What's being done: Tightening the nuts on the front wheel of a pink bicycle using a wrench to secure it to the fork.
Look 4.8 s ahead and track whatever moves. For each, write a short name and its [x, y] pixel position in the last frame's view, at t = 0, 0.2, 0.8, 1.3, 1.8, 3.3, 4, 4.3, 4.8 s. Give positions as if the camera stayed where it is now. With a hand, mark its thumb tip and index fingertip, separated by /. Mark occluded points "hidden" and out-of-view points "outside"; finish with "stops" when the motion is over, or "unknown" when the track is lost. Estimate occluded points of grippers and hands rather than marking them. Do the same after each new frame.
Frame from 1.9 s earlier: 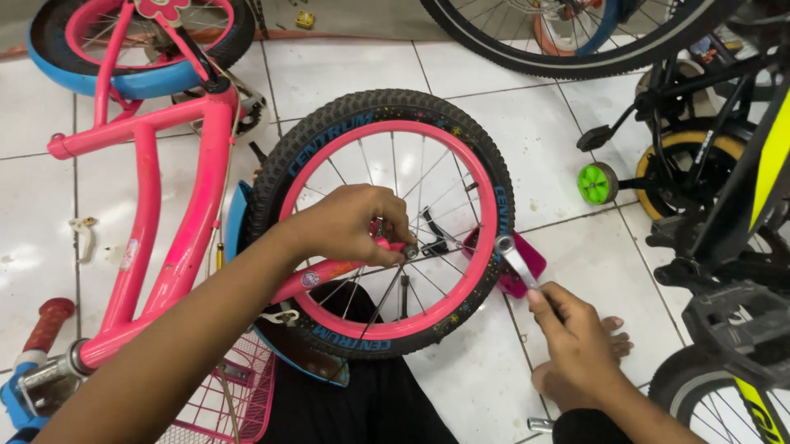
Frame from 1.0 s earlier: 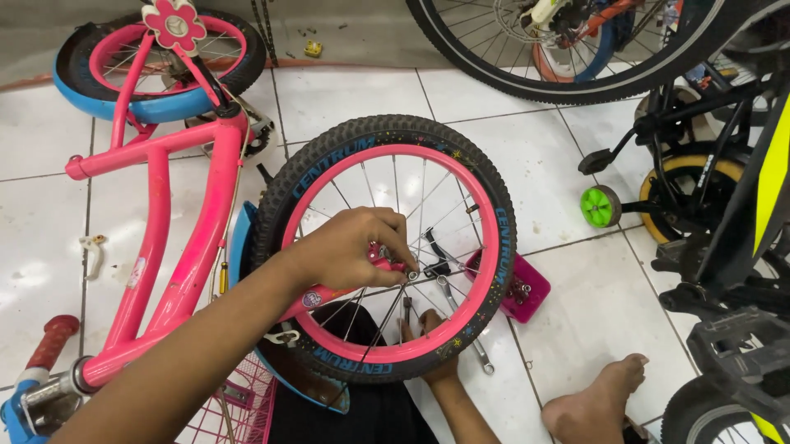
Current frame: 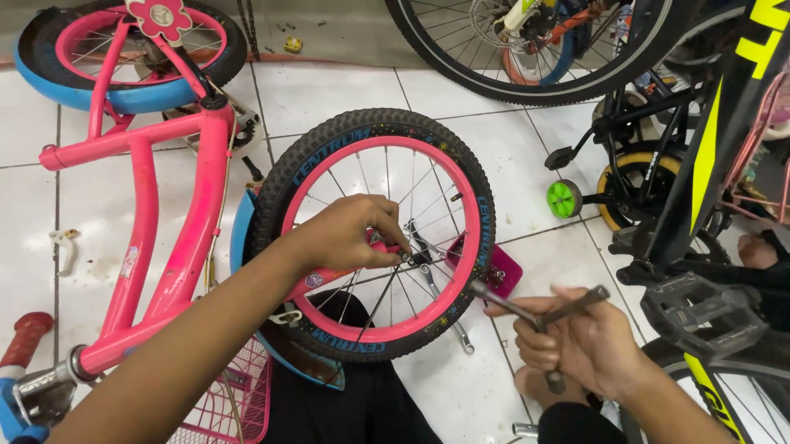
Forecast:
Y-shaped socket wrench: [541, 323] [501, 320] [458, 265] [414, 245] [387, 248] [402, 275] [411, 255] [400, 256] [425, 246]
left hand: [397, 261]/[409, 253] [397, 263]/[409, 255] [396, 262]/[404, 254] [394, 263]/[404, 256] [392, 265]/[404, 264] [403, 272]/[418, 267] stops
right hand: [554, 288]/[486, 314] [554, 245]/[450, 311] [448, 282]/[441, 289] [430, 284]/[443, 309] [434, 287]/[441, 295] [467, 295]/[429, 274] [436, 277]/[438, 268] [465, 306]/[425, 279] [461, 274]/[464, 330]

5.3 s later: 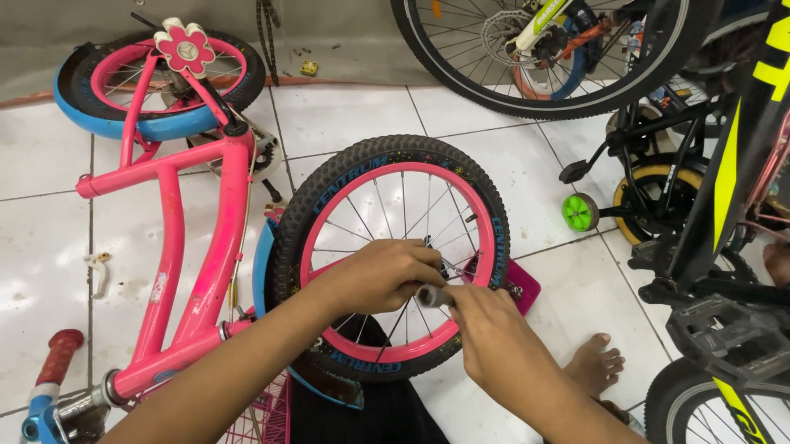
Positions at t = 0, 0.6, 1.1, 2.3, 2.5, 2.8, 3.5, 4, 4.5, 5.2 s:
Y-shaped socket wrench: [442, 296] [469, 298] [461, 305] [516, 306] [491, 290] [465, 284] [487, 277] [475, 277] [457, 294] [444, 295]
left hand: [429, 292]/[440, 290] [434, 291]/[438, 287] [420, 296]/[434, 287] [427, 286]/[435, 283] [428, 273]/[431, 270] [422, 262]/[422, 259] [432, 274]/[436, 261] [428, 276]/[430, 270] [421, 257]/[419, 257] [422, 261]/[418, 258]
right hand: [475, 326]/[441, 294] [469, 293]/[470, 342] [455, 318]/[462, 326] [477, 302]/[491, 275] [459, 267]/[463, 275] [419, 282]/[448, 278] [451, 281]/[472, 265] [435, 274]/[460, 263] [413, 289]/[442, 275] [415, 288]/[430, 272]

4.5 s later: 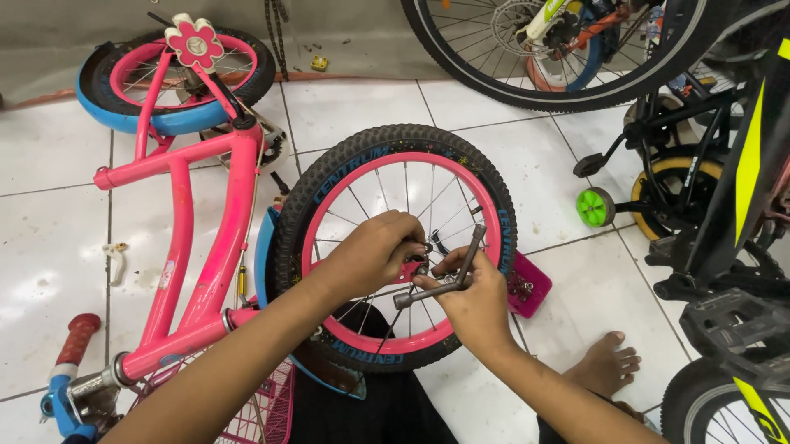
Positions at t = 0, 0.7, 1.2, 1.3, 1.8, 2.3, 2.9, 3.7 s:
Y-shaped socket wrench: [458, 285] [445, 286] [444, 286] [447, 285] [481, 282] [471, 275] [491, 279] [545, 351]
small metal axle nut: [422, 269] hidden hidden hidden [432, 268] [432, 265] [444, 267] [554, 309]
left hand: [421, 247]/[419, 247] [422, 250]/[418, 248] [421, 251]/[419, 251] [421, 252]/[419, 252] [426, 258]/[428, 258] [428, 266]/[433, 265] [440, 270]/[444, 254] [534, 284]/[537, 288]
right hand: [413, 279]/[443, 266] [416, 279]/[431, 263] [415, 279]/[429, 255] [415, 279]/[430, 257] [431, 279]/[451, 260] [423, 277]/[442, 255] [439, 279]/[462, 254] [522, 359]/[531, 337]

